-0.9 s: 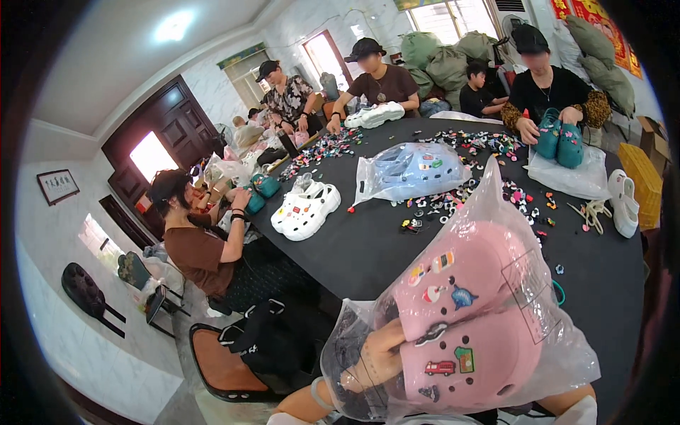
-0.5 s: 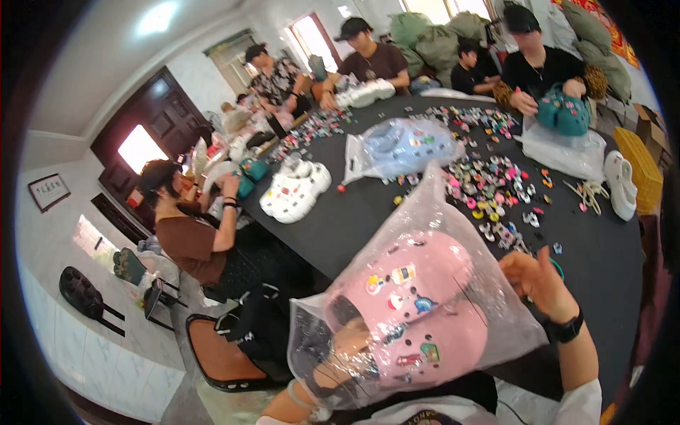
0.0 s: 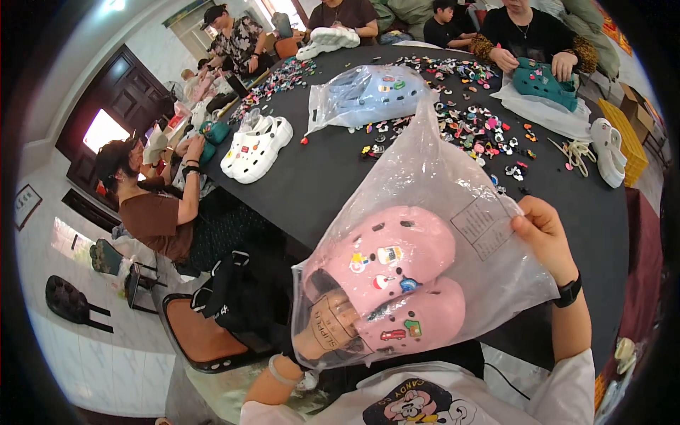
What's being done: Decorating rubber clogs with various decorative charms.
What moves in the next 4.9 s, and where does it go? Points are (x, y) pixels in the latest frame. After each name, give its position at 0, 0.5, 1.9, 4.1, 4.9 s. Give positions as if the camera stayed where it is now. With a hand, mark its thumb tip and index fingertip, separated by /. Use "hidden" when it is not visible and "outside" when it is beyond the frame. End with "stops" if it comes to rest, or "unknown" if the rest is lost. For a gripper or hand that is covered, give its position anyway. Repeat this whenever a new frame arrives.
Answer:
pink clog with red truck and green charms: (412, 319) (406, 328) (391, 236) stops
pink clog with blue shark charm: (382, 255) (381, 263) (448, 216) stops
clear plastic bag: (436, 244) (479, 240) (599, 290) (415, 325) (388, 158)
left hand: (365, 326)/(369, 310) (358, 323)/(364, 311) (499, 364)/(519, 244) (389, 347)/(395, 334) (381, 156)/(366, 122)
right hand: (511, 221)/(510, 223) (550, 171)/(541, 175) (630, 211)/(625, 195) (441, 337)/(419, 303) (461, 285)/(469, 225)

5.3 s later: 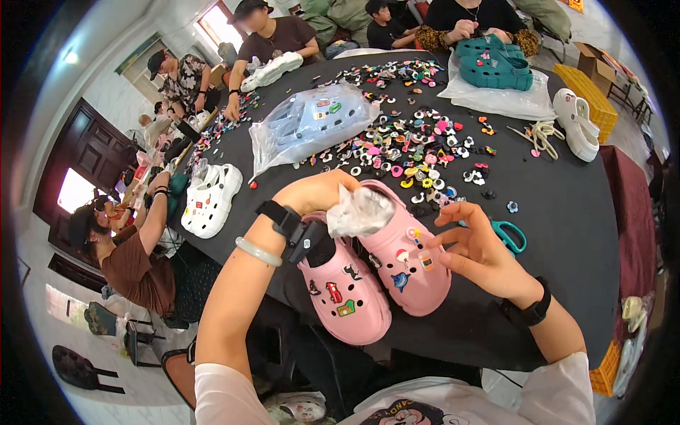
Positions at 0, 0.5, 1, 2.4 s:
pink clog with red truck and green charms: (343, 289) (343, 289) (340, 283) (344, 304)
pink clog with blue shark charm: (404, 253) (402, 257) (392, 249) (392, 242)
left hand: (362, 209)/(366, 206) (370, 223)/(379, 219) (316, 218)/(320, 214) (250, 214)/(266, 214)
right hand: (442, 260)/(440, 210) (425, 318)/(421, 232) (418, 312)/(422, 228) (483, 249)/(475, 203)

